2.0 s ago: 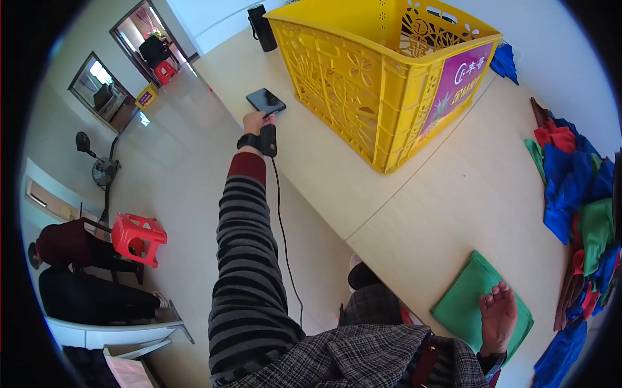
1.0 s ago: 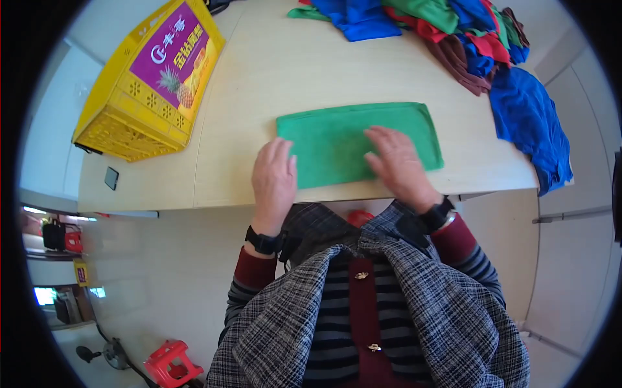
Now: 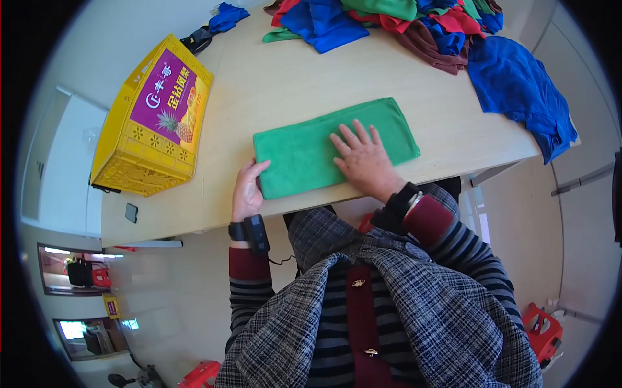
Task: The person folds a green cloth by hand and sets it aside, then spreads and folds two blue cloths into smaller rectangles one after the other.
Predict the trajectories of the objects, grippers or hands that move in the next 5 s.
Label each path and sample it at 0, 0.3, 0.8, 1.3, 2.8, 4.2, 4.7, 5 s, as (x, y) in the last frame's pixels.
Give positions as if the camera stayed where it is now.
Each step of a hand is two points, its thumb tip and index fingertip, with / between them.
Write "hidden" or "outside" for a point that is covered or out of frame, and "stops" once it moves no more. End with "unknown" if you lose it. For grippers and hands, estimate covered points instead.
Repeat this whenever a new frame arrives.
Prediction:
green cloth: (332, 147) (323, 146) (360, 135) (368, 136) (361, 133) (360, 134) (368, 139) (368, 139)
left hand: (267, 162)/(273, 153) (257, 144)/(263, 133) (368, 115)/(359, 117) (368, 117)/(363, 120) (352, 153)/(337, 123) (354, 143)/(342, 121) (339, 107)/(334, 106) (357, 127)/(355, 128)
right hand: (336, 160)/(336, 134) (325, 166)/(324, 141) (350, 203)/(347, 188) (355, 203)/(346, 187) (391, 124)/(393, 108) (362, 139)/(359, 116) (311, 194)/(309, 198) (316, 191)/(310, 201)

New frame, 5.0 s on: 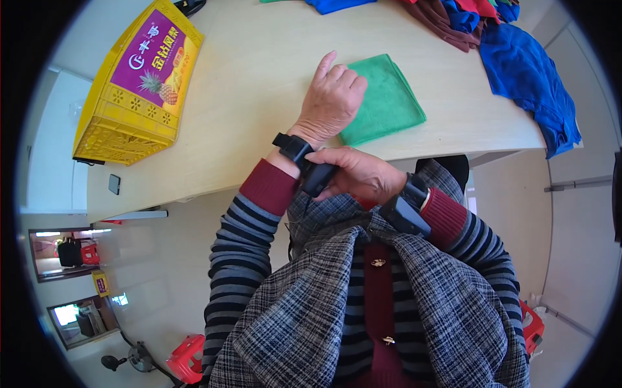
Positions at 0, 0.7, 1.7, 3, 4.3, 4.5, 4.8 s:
green cloth: (379, 99) (379, 99) (365, 97) (370, 103) stops
left hand: (358, 87)/(356, 89) (427, 183)/(423, 145) (360, 121)/(351, 89) (343, 84)/(341, 77) (371, 106)/(358, 77) (375, 101)/(359, 71) (372, 100)/(358, 73)
right hand: (308, 155)/(301, 167) (376, 70)/(372, 75) (363, 111)/(369, 80) (384, 90)/(377, 79) (370, 103)/(378, 74) (367, 107)/(372, 77) (359, 111)/(365, 79)

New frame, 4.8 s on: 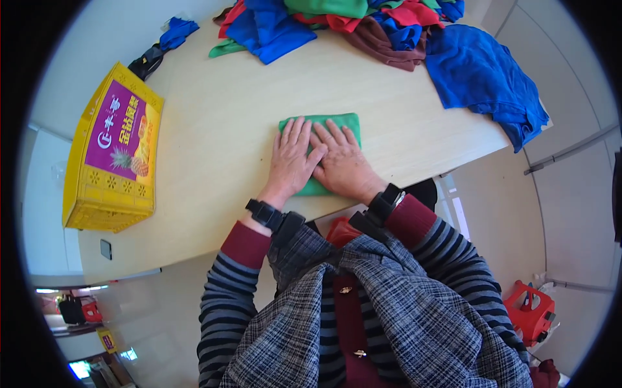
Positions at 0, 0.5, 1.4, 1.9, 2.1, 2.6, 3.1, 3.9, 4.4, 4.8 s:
green cloth: (320, 153) (314, 153) (317, 155) (310, 157) (311, 155) (312, 154) (310, 158) (184, 148) stops
left hand: (323, 149)/(307, 122) (310, 154)/(296, 128) (329, 182)/(306, 148) (342, 210)/(323, 170) (335, 208)/(312, 171) (329, 208)/(310, 174) (350, 207)/(343, 170) (199, 170)/(196, 149) (84, 174)/(83, 188) (84, 163)/(83, 177)
right hand: (312, 163)/(313, 129) (304, 171)/(306, 136) (319, 146)/(317, 117) (314, 155)/(311, 124) (317, 168)/(314, 138) (325, 156)/(320, 128) (335, 152)/(331, 133) (377, 170)/(373, 149) (378, 169)/(374, 146) (373, 175)/(369, 152)

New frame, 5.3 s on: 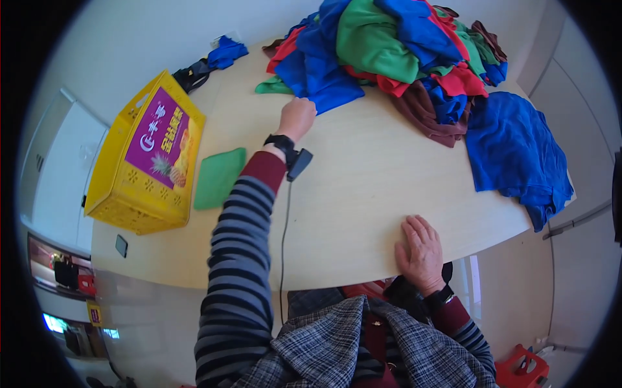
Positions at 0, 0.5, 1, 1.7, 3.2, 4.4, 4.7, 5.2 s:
green cloth: (219, 178) (219, 178) (219, 178) (219, 178) (219, 178) (219, 178) (217, 181) (212, 166)
blue cloth: (319, 76) (322, 70) (336, 144) (395, 261) (428, 222) (367, 216) (346, 216) (347, 212)
left hand: (311, 113)/(309, 114) (319, 103)/(320, 105) (304, 1)/(308, 14) (408, 167)/(392, 166) (286, 211)/(287, 205) (272, 244)/(265, 228) (241, 205)/(230, 187) (235, 181)/(222, 163)
right hand: (404, 245)/(408, 223) (402, 247)/(409, 227) (404, 243)/(409, 227) (434, 222)/(445, 206) (602, 159)/(591, 128) (438, 228)/(441, 204) (440, 230)/(441, 209) (436, 228)/(439, 206)

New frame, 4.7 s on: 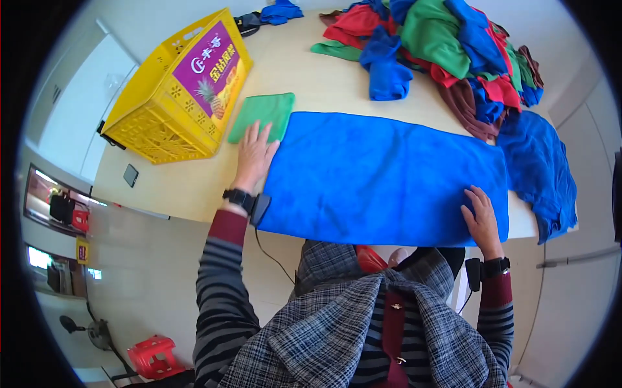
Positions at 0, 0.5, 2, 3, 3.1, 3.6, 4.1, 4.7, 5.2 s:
green cloth: (262, 116) (255, 105) stops
blue cloth: (381, 179) (381, 177) (380, 179) (396, 180) (393, 180) (391, 177) (395, 179) (386, 181) (383, 180)
left hand: (282, 145)/(274, 126) (276, 124)/(266, 105) (313, 138)/(307, 118) (335, 199)/(330, 173) (337, 195)/(330, 169) (334, 197)/(325, 171) (337, 203)/(329, 176) (283, 189)/(271, 167) (328, 193)/(324, 175)
right hand: (464, 211)/(468, 192) (460, 209)/(466, 190) (452, 151)/(463, 137) (419, 199)/(432, 176) (426, 192)/(437, 170) (428, 173)/(435, 153) (360, 215)/(369, 189) unknown

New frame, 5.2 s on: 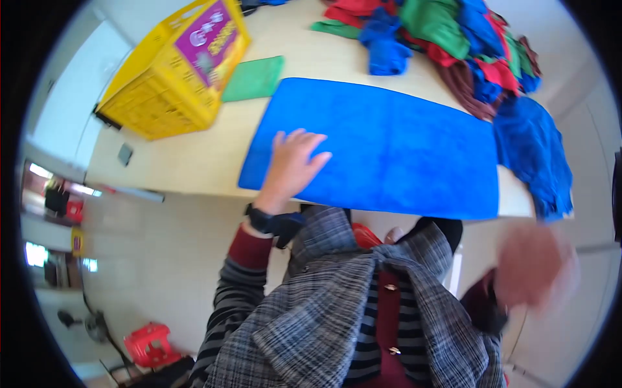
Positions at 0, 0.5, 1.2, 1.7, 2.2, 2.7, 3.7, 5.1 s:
blue cloth: (379, 150) (379, 150) (379, 150) (379, 150) (381, 152) (383, 154) (388, 154) (391, 155)
left hand: (323, 159)/(319, 140) (315, 171)/(311, 157) (317, 165)/(315, 152) (352, 115)/(350, 97) (330, 99)/(325, 81) (309, 94)/(301, 79) (269, 153)/(258, 135) (240, 157)/(238, 163)
right hand: (531, 232)/(517, 228) (509, 374)/(501, 374) (570, 352)/(559, 354) (414, 115)/(416, 110) (408, 110)/(416, 95) (470, 124)/(482, 115) (488, 194)/(502, 184) (505, 208)/(509, 205)

